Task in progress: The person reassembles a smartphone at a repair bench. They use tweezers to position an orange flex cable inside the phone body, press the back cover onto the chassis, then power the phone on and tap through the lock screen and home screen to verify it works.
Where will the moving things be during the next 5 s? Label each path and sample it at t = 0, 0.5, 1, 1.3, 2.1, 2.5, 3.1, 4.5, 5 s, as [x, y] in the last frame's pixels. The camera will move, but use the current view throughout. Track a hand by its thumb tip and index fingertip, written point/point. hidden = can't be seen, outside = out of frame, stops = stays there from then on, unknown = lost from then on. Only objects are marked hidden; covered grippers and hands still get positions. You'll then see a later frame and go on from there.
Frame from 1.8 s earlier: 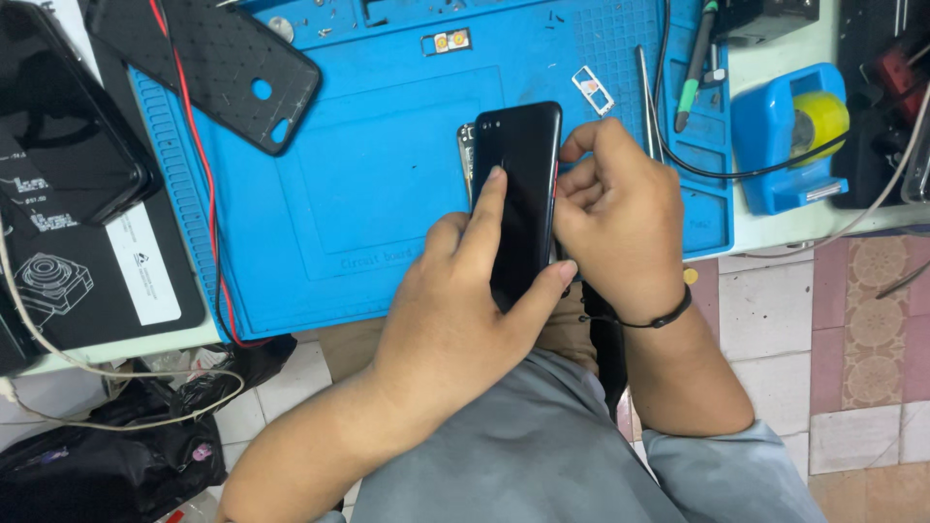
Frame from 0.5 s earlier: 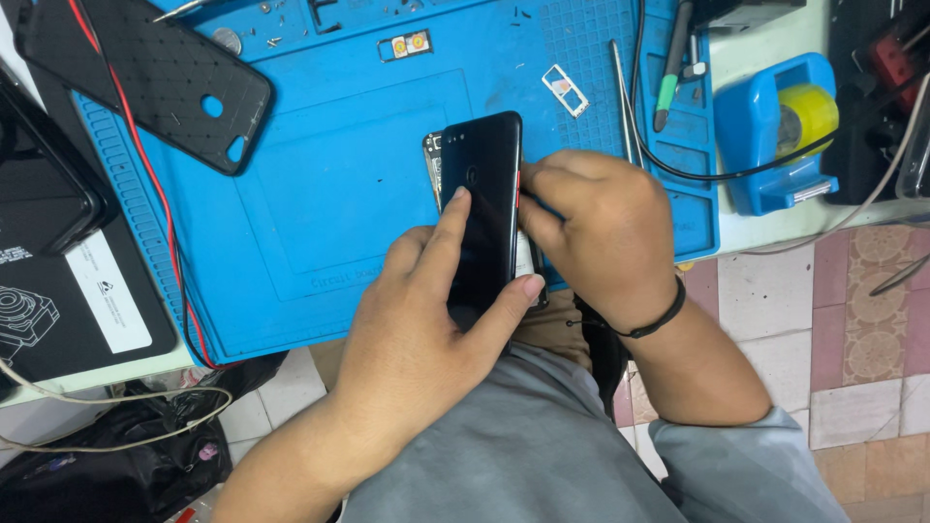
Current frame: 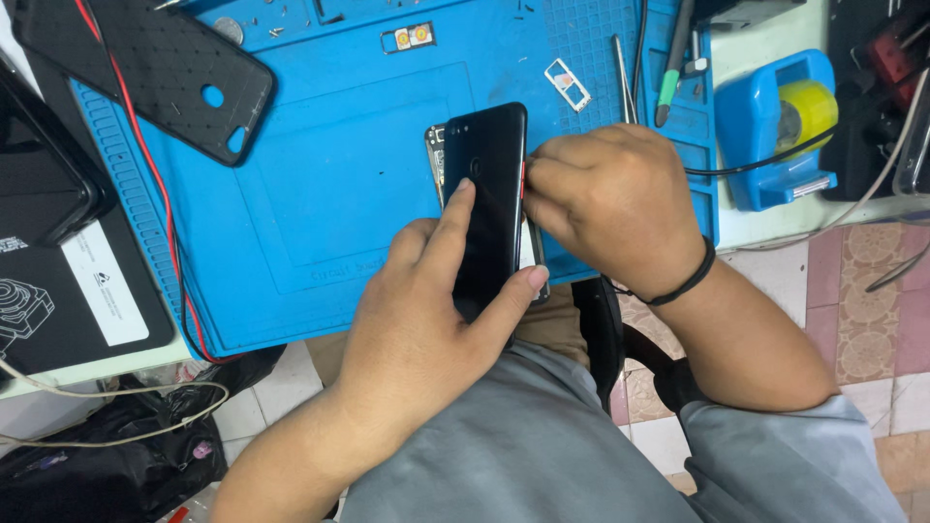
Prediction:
left hand: [536, 281]/[459, 183] [533, 284]/[457, 186] [530, 283]/[454, 186] [530, 287]/[455, 187] [527, 291]/[453, 188] [525, 292]/[452, 188] stops
right hand: [523, 196]/[547, 187] [520, 196]/[533, 167] [511, 202]/[523, 169] [510, 199]/[526, 178] [515, 200]/[537, 183] [517, 204]/[535, 184] [511, 207]/[530, 181] [524, 210]/[535, 181] [537, 206]/[537, 192]

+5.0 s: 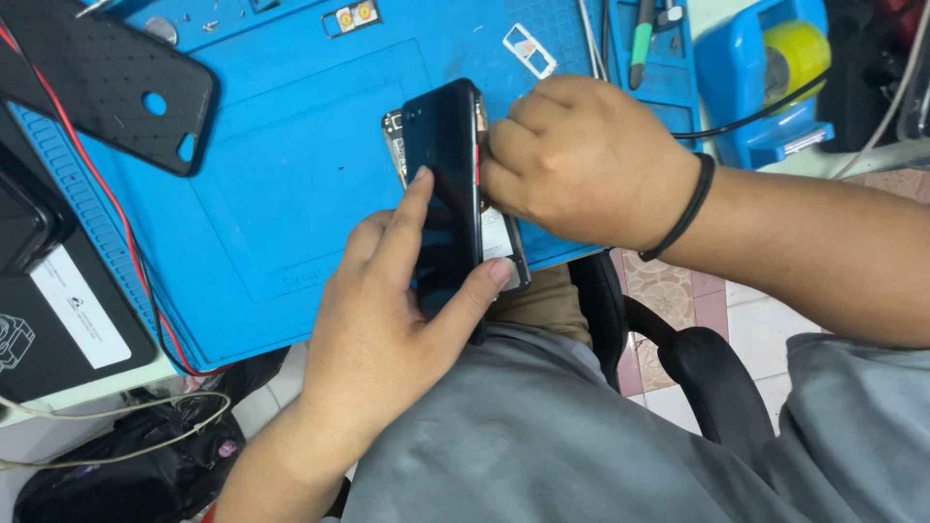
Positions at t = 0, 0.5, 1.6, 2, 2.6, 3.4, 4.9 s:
black phone back cover: [443, 195] [441, 194] [376, 202] [379, 212] [404, 234] hidden hidden
black smartphone body with screen: [491, 222] [491, 222] [436, 178] [405, 210] [400, 240] [476, 337] [489, 372]
left hand: [503, 279]/[419, 176] [503, 269]/[419, 169] [409, 283]/[344, 156] [419, 302]/[359, 166] [463, 345]/[386, 201] [489, 352]/[509, 289] [490, 380]/[520, 332]
right hand: [520, 183]/[518, 168] [516, 187]/[482, 150] [474, 235]/[475, 186] [448, 267]/[452, 203] [449, 312]/[432, 232] [508, 282]/[491, 258] [541, 345]/[540, 326]

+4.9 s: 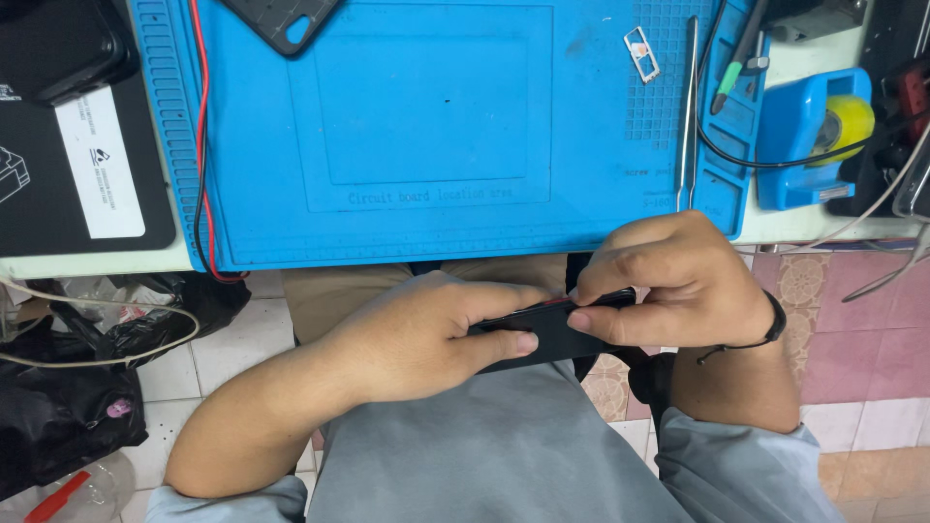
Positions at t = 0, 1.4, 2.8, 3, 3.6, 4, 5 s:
black smartphone body with screen: [549, 328] [545, 336] [513, 273] [485, 243] [438, 206] [404, 183] [390, 130]
left hand: [530, 343]/[557, 308] [523, 355]/[541, 320] [506, 281]/[511, 249] [472, 242]/[479, 207] [428, 191]/[420, 152] [386, 162]/[388, 137] [359, 157]/[323, 116]
right hand: [581, 321]/[589, 301] [576, 329]/[566, 311] [549, 258]/[563, 210] [536, 220]/[550, 183] [457, 205]/[512, 227] [429, 234]/[501, 257] [484, 192]/[493, 166]

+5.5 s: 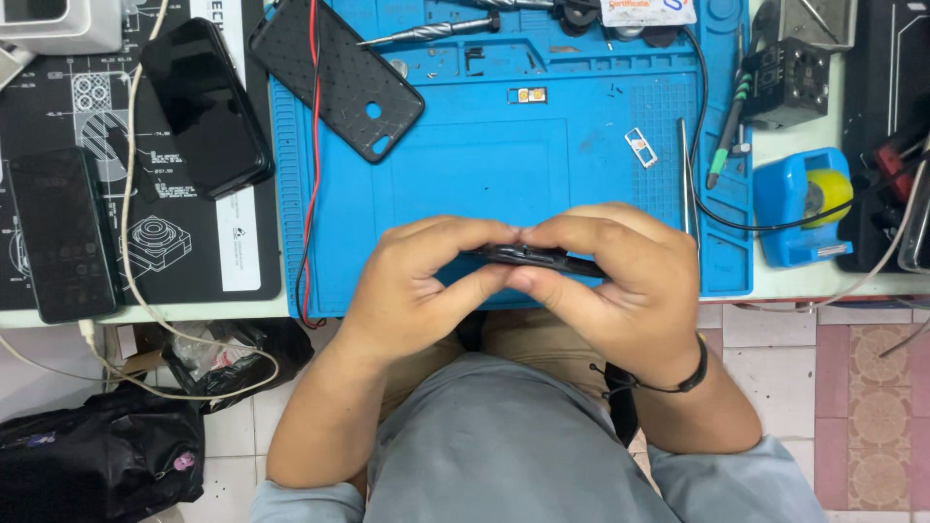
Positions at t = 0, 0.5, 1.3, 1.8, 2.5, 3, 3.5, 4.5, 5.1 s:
black smartphone body with screen: [530, 259] [504, 249] [439, 242] [519, 308] [523, 306] [519, 298] [517, 301] [503, 288] [496, 276]
left hand: [501, 276]/[501, 237] [497, 268]/[493, 234] [414, 229]/[398, 194] [499, 292]/[545, 287] [494, 280]/[552, 275] [484, 276]/[546, 258] [485, 275]/[554, 255] [454, 255]/[540, 247] [494, 258]/[517, 226]
right hand: [521, 281]/[545, 239] [526, 264]/[548, 230] [487, 309]/[505, 271] [556, 294]/[548, 237] [538, 288]/[528, 208] [531, 272]/[533, 202] [529, 278]/[522, 210] [549, 251]/[546, 174] [557, 263]/[536, 232]

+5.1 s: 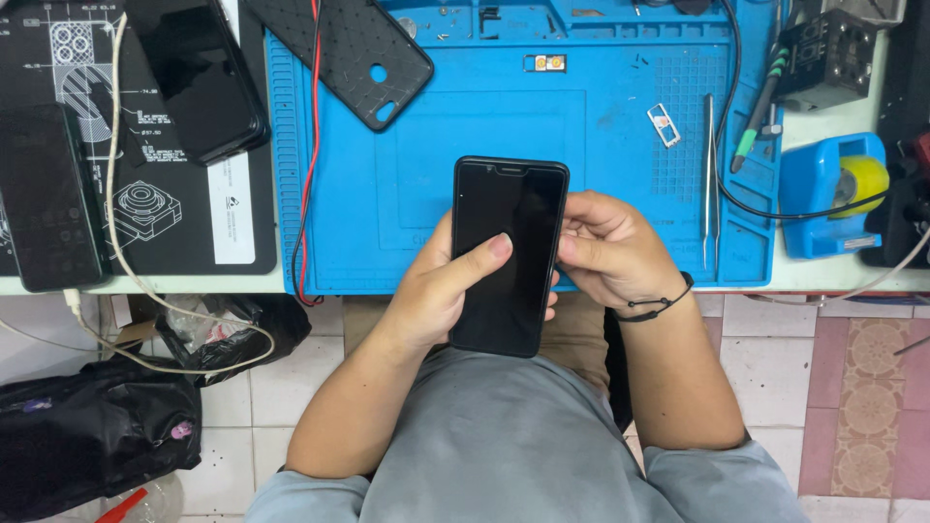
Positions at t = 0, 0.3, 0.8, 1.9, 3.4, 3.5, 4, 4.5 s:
black smartphone body with screen: [504, 257] [504, 246] [503, 242] [517, 212] [413, 162] stops
white SIM tray: [663, 123] [663, 123] [663, 123] [663, 123] [663, 123] [663, 123] [597, 194] [590, 189]
left hand: [504, 238]/[528, 205] [500, 234]/[513, 202] [498, 233]/[498, 197] [410, 281]/[478, 181] [402, 170]/[400, 123] [419, 179]/[404, 129] [423, 180]/[407, 130] [427, 182]/[411, 130]
right hand: [568, 246]/[548, 212] [568, 242]/[556, 211] [567, 239]/[550, 212] [617, 208]/[616, 184] [670, 135]/[665, 130] [674, 132]/[664, 124] [608, 204]/[605, 189] [599, 205]/[595, 188]

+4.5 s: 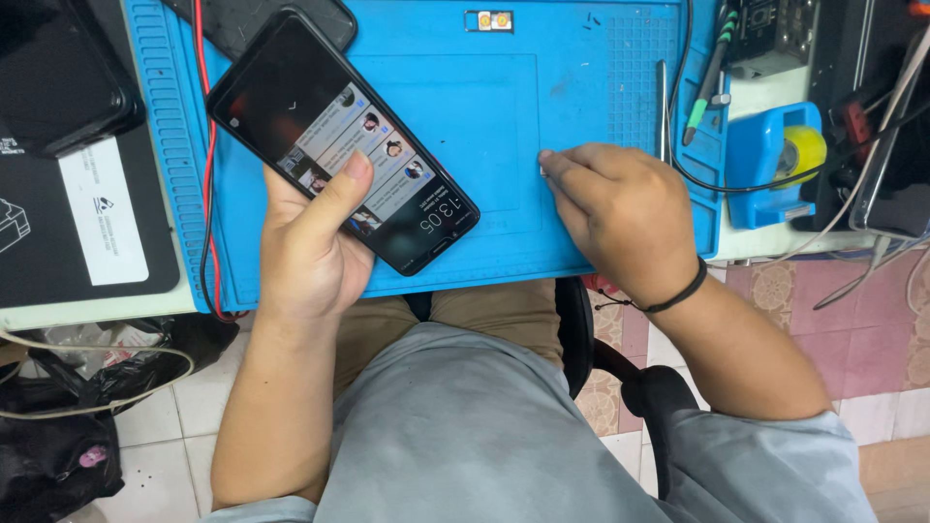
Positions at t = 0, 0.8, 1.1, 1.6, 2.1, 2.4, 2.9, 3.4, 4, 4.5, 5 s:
black smartphone body with screen: [343, 142] [341, 142] [343, 142] [344, 143] [350, 149] [349, 150] [336, 164] [341, 172] [342, 143] [467, 249] [452, 219]
white SIM tray: [545, 167] [547, 167] [551, 165] [557, 163] [563, 161] [560, 162] [549, 168] [457, 247] [468, 210] [507, 192] [549, 173]
left hand: [361, 164]/[334, 101] [358, 162]/[330, 104] [358, 163]/[328, 99] [360, 163]/[331, 99] [360, 165]/[331, 96] [357, 165]/[331, 101] [369, 190]/[325, 118] [385, 197]/[325, 118] [307, 177]/[304, 108] [445, 276]/[456, 210] [462, 256]/[446, 189]
right hand: [550, 181]/[546, 163] [557, 195]/[546, 156] [552, 205]/[547, 151] [544, 214]/[551, 154] [467, 266]/[547, 163] [485, 262]/[545, 166] [545, 173]/[554, 151] [461, 254]/[458, 241] [481, 209]/[483, 199] [512, 156]/[502, 147] [550, 179]/[546, 167]

